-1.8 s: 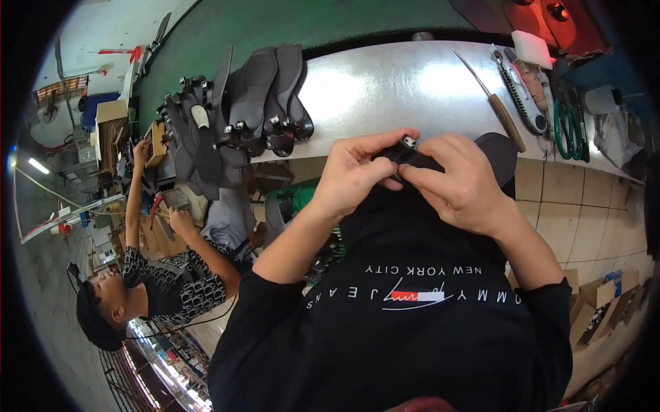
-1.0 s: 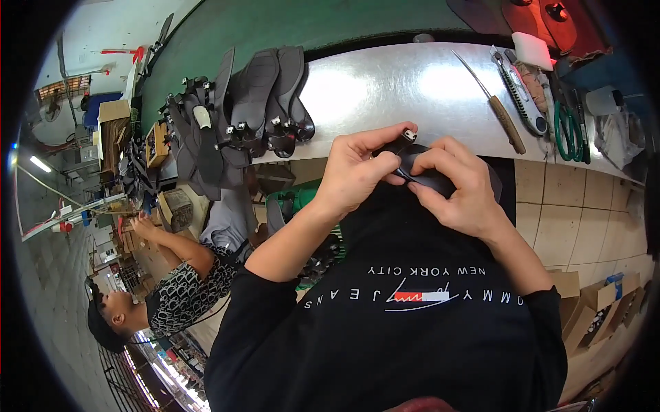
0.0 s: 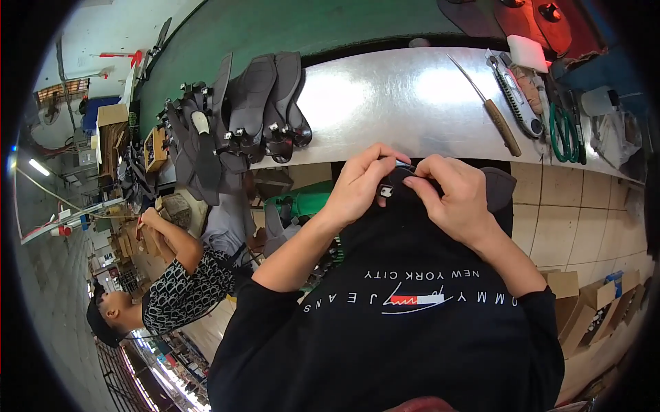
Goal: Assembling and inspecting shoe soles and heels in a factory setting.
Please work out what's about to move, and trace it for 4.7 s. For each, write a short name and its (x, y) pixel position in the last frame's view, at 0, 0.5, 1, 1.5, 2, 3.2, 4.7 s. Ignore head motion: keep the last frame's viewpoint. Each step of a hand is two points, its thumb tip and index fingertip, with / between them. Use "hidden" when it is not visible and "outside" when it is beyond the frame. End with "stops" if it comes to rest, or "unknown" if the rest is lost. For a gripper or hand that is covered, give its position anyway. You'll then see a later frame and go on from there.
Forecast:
dark gray heeled shoe sole: (435, 185) (443, 184) (346, 87) (367, 65) (383, 85) (314, 79) (225, 99)
wooden-handled awl: (488, 105) (488, 105) (491, 113) (393, 153) (390, 144) (396, 162) (457, 92)
dark gray shoe sole: (469, 16) (469, 16) (469, 16) (469, 16) (469, 16) (469, 16) (437, 12)
left hand: (391, 160)/(406, 164) (389, 167)/(397, 166) (300, 122)/(311, 115) (333, 104)/(351, 102) (337, 114)/(355, 114) (316, 115)/(357, 130) outside
right hand: (413, 180)/(427, 177) (407, 179)/(413, 173) (461, 96)/(467, 77) (402, 154)/(395, 107) (396, 147)/(382, 128) (402, 177)/(402, 175) (468, 103)/(464, 87)

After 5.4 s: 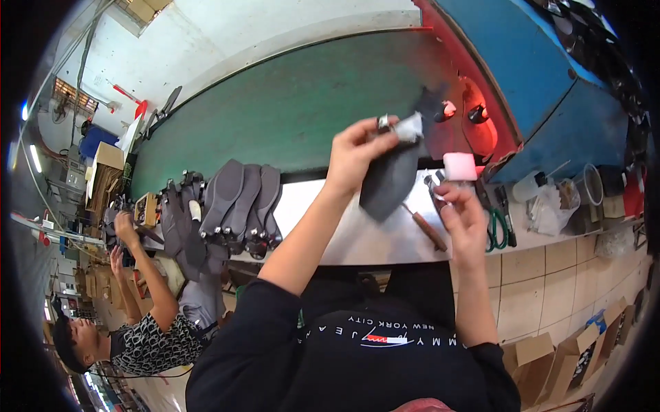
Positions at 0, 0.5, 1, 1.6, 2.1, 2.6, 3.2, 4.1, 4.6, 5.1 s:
dark gray shoe sole: (393, 173) (381, 252) (360, 271) (360, 273) (359, 281) (362, 283) (367, 271) (366, 271) (363, 282) (369, 286)
glossy black shoe heel: (402, 128) (337, 252) (328, 260) (329, 260) (330, 269) (337, 272) (343, 264) (341, 260) (335, 272) (337, 286)
left hand: (391, 143)/(391, 125) (328, 252)/(331, 230) (323, 264)/(326, 242) (325, 269)/(328, 246) (323, 277)/(328, 256) (328, 277)/(339, 258) (333, 271)/(347, 243) (337, 266)/(348, 245) (326, 261)/(343, 246) (336, 269)/(352, 268)
right hand: (439, 214)/(444, 199) (373, 266)/(389, 250) (364, 288)/(356, 257) (365, 287)/(354, 258) (361, 290)/(349, 263) (360, 287)/(351, 262) (364, 281)/(356, 271) (357, 286)/(356, 279) (355, 282)/(361, 271) (356, 282)/(365, 279)

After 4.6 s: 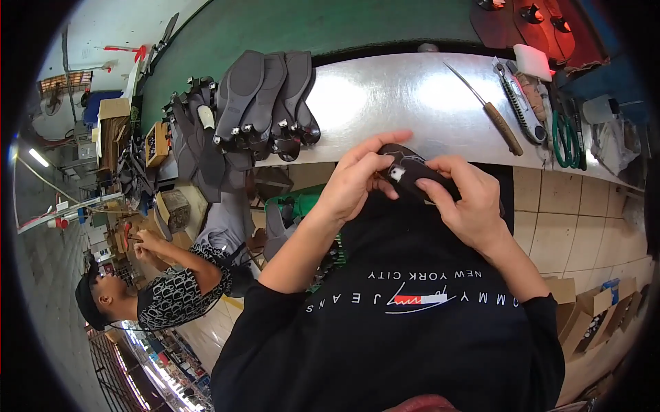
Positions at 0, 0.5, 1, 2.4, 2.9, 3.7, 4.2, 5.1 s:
wooden-handled awl: (488, 107) (488, 107) (488, 107) (414, 157) (410, 173) (402, 170) (370, 214) (454, 98)
dark gray shoe sole: (433, 182) (439, 188) (435, 191) (423, 108) (432, 136) (358, 73) (372, 64) hidden
glossy black shoe heel: (400, 167) (401, 188) (391, 191) (379, 174) (368, 169) (372, 171) (369, 154) hidden
left hand: (384, 154)/(404, 134) (398, 164)/(415, 164) (399, 174)/(408, 170) (370, 137)/(384, 145) (323, 134)/(371, 150) (330, 117)/(366, 129) (330, 104)/(363, 113) (244, 214)/(234, 200)
right hand: (425, 181)/(435, 167) (424, 182)/(437, 178) (418, 182)/(428, 173) (420, 169)/(408, 149) (416, 174)/(399, 162) (412, 178)/(411, 175) (387, 211)/(388, 209) (469, 99)/(461, 87)

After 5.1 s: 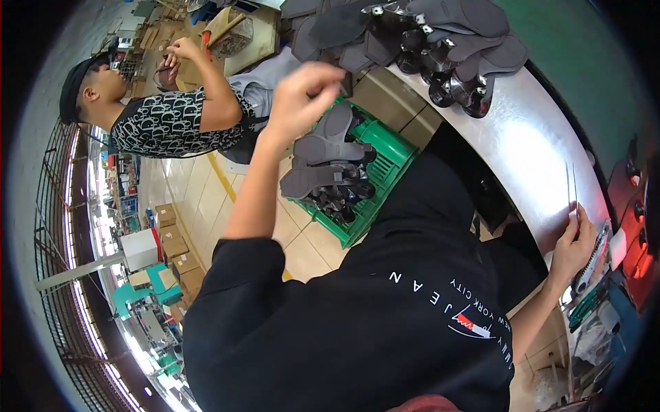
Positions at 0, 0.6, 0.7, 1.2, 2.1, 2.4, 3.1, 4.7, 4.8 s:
wooden-handled awl: (573, 209) (577, 203) (574, 203) (576, 206) (573, 203) (570, 207) (557, 282) (535, 223) (536, 222)
dark gray heeled shoe sole: (318, 179) (318, 179) (318, 179) (328, 167) (410, 253) (528, 224) (541, 141) (478, 253) (486, 262)
left hand: (339, 100)/(340, 76) (304, 178)/(353, 138) (301, 172)/(353, 138) (325, 178)/(347, 145) (377, 139)/(387, 114) (540, 142)/(530, 146) (548, 101)/(532, 80) (539, 126)/(550, 191) (550, 134)/(550, 195)
right hand: (577, 219)/(581, 207) (579, 213)/(582, 199) (578, 214)/(582, 200) (579, 216)/(582, 201) (576, 214)/(580, 199) (570, 217)/(575, 207) (558, 290)/(560, 281) (532, 234)/(557, 196) (536, 229)/(552, 194)

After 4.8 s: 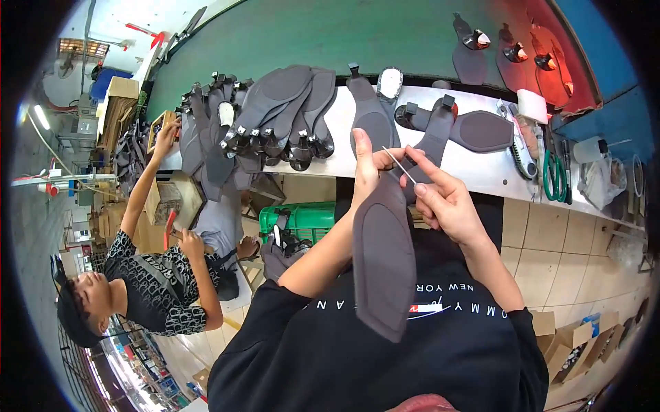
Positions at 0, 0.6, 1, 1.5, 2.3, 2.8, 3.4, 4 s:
wooden-handled awl: (415, 183) (418, 150) (353, 123) (343, 109) (342, 120) (342, 75) (318, 56) (501, 164)
stack of dark gray heeled soles: (283, 115) (283, 115) (283, 115) (294, 128) (306, 127) (280, 96) (184, 108) (200, 117)
dark gray heeled shoe sole: (384, 247) (267, 71) (235, 104) (269, 111) (268, 107) (276, 76) hidden hidden
left hand: (352, 128)/(415, 154) (218, 85)/(217, 90) (226, 115)/(225, 119) (276, 129)/(277, 129) (289, 128)/(292, 120) (281, 99)/(289, 80) (173, 111)/(187, 99) (172, 135)/(177, 122)
right hand: (418, 188)/(408, 153) (412, 123)/(389, 125) (325, 93)/(333, 107) (311, 107)/(331, 114) (313, 108)/(320, 120) (309, 78)/(319, 83) (263, 16)/outside (489, 116)/(494, 87)

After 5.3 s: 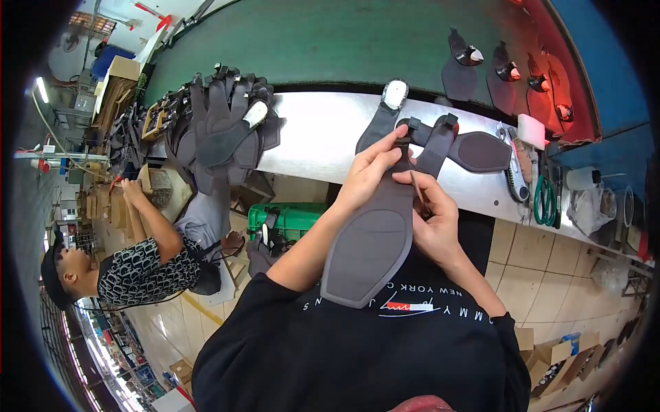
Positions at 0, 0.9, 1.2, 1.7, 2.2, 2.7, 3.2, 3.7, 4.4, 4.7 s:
wooden-handled awl: (421, 198) (419, 216) (423, 189) (399, 202) (403, 187) (402, 78) (407, 61) (406, 175) (449, 137) (436, 142)
dark gray heeled shoe sole: (376, 232) (373, 243) (335, 221) (332, 262) (319, 241) (308, 145) stops
dark heeled sole with white heel patch: (382, 122) (382, 122) (382, 122) (382, 122) (382, 122) (382, 142) (366, 166) (368, 160) (377, 206) (332, 164)
silver and black utility knife: (515, 173) (515, 173) (515, 173) (515, 173) (515, 173) (515, 173) (515, 173) (515, 173) (515, 173) (503, 151)
left hand: (397, 151)/(406, 130) (398, 163)/(410, 151) (372, 147)/(399, 157) (349, 146)/(403, 177) (363, 142)/(396, 174) (321, 102)/(336, 80) (353, 100)/(343, 68) (363, 146)/(391, 173) (367, 142)/(373, 147) (360, 147)/(376, 143)
right hand: (401, 208)/(400, 174) (410, 220)/(400, 192) (424, 200)/(417, 171) (401, 209)/(394, 175) (405, 190)/(392, 168) (401, 82)/(408, 78) (417, 71)/(399, 47) (413, 179)/(405, 141) (449, 119)/(450, 108) (497, 135)/(504, 122)

